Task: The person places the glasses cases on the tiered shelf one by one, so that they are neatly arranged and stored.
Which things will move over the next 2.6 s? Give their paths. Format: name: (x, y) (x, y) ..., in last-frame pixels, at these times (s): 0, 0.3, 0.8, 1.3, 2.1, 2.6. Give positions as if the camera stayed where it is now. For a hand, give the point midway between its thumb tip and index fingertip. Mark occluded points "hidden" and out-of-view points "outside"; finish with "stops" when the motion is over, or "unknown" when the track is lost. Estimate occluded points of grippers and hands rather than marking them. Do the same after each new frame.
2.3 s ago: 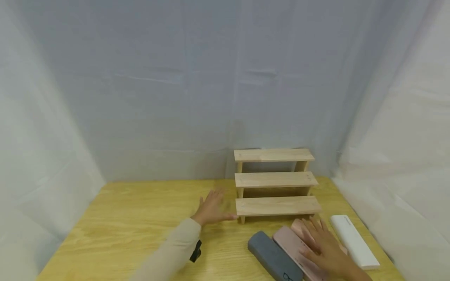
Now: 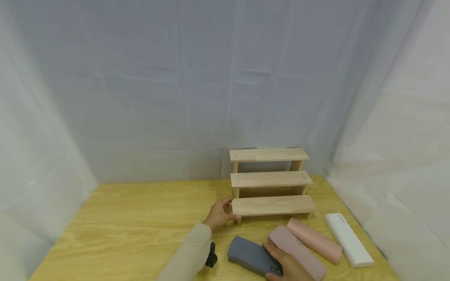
blue-gray glasses case: (255, 257) (257, 257) (256, 256) (258, 250) (272, 230) (285, 213)
right hand: (256, 252) (260, 254) (263, 251) (270, 241) (287, 225) (301, 211)

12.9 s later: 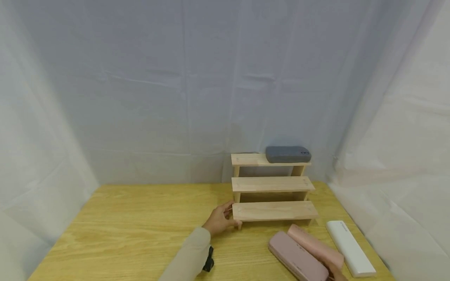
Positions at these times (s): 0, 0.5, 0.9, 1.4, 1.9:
flat mauve-pink glasses case: (298, 256) (300, 254) (301, 252) (297, 232) (278, 204)

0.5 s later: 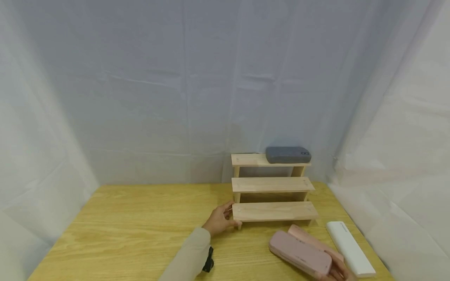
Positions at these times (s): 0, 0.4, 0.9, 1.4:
flat mauve-pink glasses case: (300, 254) (301, 252) (297, 232) (278, 205)

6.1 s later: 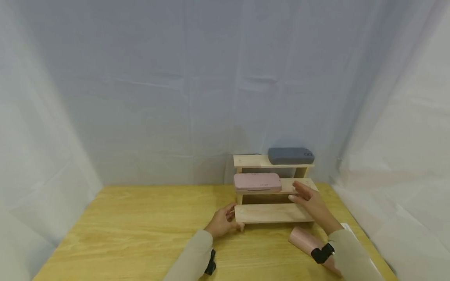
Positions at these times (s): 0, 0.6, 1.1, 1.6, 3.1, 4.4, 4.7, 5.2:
cylindrical salmon-pink glasses case: (310, 245) (310, 245) (310, 245) (316, 249) (314, 245) (293, 226) (280, 219) (268, 211)

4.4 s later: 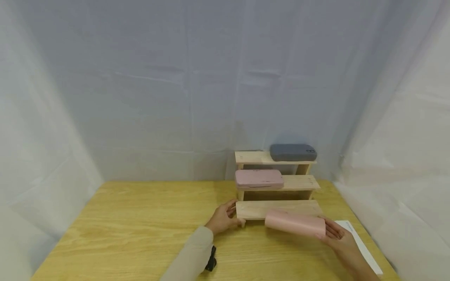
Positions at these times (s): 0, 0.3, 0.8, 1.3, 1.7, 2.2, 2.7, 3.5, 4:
cylindrical salmon-pink glasses case: (295, 224) (282, 216) (270, 209) (263, 207) stops
right hand: (311, 220) (296, 211) (282, 203) (275, 200) (274, 200) (272, 201) (272, 202) (275, 199) (297, 203)

